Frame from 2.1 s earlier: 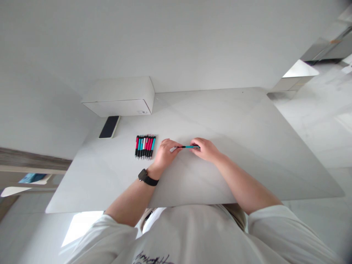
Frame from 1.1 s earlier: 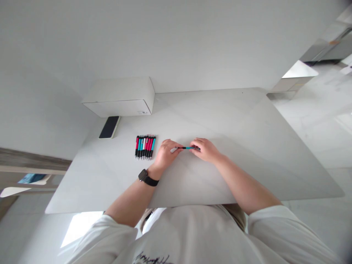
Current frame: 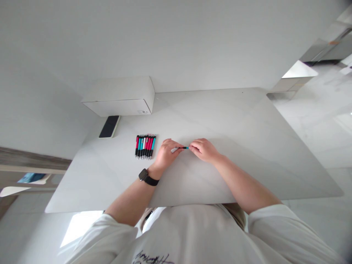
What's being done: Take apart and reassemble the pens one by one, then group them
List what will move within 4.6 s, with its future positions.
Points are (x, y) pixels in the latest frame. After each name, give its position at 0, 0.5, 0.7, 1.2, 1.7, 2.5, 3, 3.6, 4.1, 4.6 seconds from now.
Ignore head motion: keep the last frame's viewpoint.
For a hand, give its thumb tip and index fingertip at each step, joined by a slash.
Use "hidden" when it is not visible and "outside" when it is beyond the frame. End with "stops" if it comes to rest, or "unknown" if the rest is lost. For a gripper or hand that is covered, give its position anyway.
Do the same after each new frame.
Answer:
teal and black pen: (187, 147) (187, 148) (187, 143) (207, 137) (208, 137) (209, 136) (224, 133) (223, 130) (221, 133) (220, 131)
right hand: (190, 149)/(190, 150) (190, 150)/(190, 150) (193, 146)/(192, 142) (209, 128)/(210, 125) (211, 127)/(213, 125) (214, 126)/(216, 125) (224, 124)/(225, 122) (224, 132)/(224, 129) (222, 137)/(223, 134) (221, 136)/(220, 134)

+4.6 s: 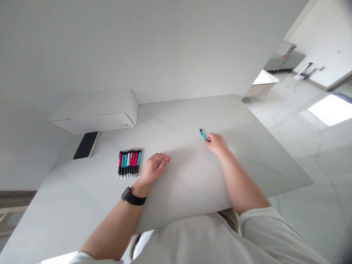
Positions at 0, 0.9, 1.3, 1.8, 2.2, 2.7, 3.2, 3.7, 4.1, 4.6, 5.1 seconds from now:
teal and black pen: (205, 137) (199, 137) stops
teal and black pen: (139, 161) (139, 161) (139, 161) (138, 152) (143, 156) (159, 162) (173, 153) stops
left hand: (168, 159)/(170, 160) (168, 159)/(171, 161) (166, 158)/(169, 158) (139, 154)/(141, 148) (144, 155)/(142, 150) (160, 161)/(161, 160) (167, 159)/(167, 151) (167, 158)/(167, 156) stops
right hand: (207, 142)/(206, 140) (201, 142)/(200, 140) (200, 141)/(199, 139) (184, 154)/(181, 155) (183, 155)/(181, 156) (181, 157)/(177, 153) (183, 150)/(183, 149) (182, 151)/(182, 151) stops

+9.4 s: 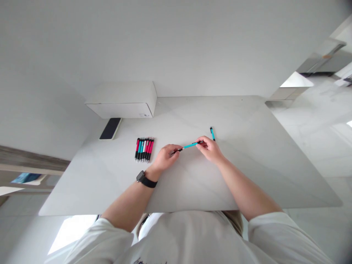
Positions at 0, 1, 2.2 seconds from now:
teal and black pen: (189, 146) (202, 141) (207, 135)
right hand: (197, 145)/(196, 143) (206, 141)/(205, 139) (211, 133)/(212, 131)

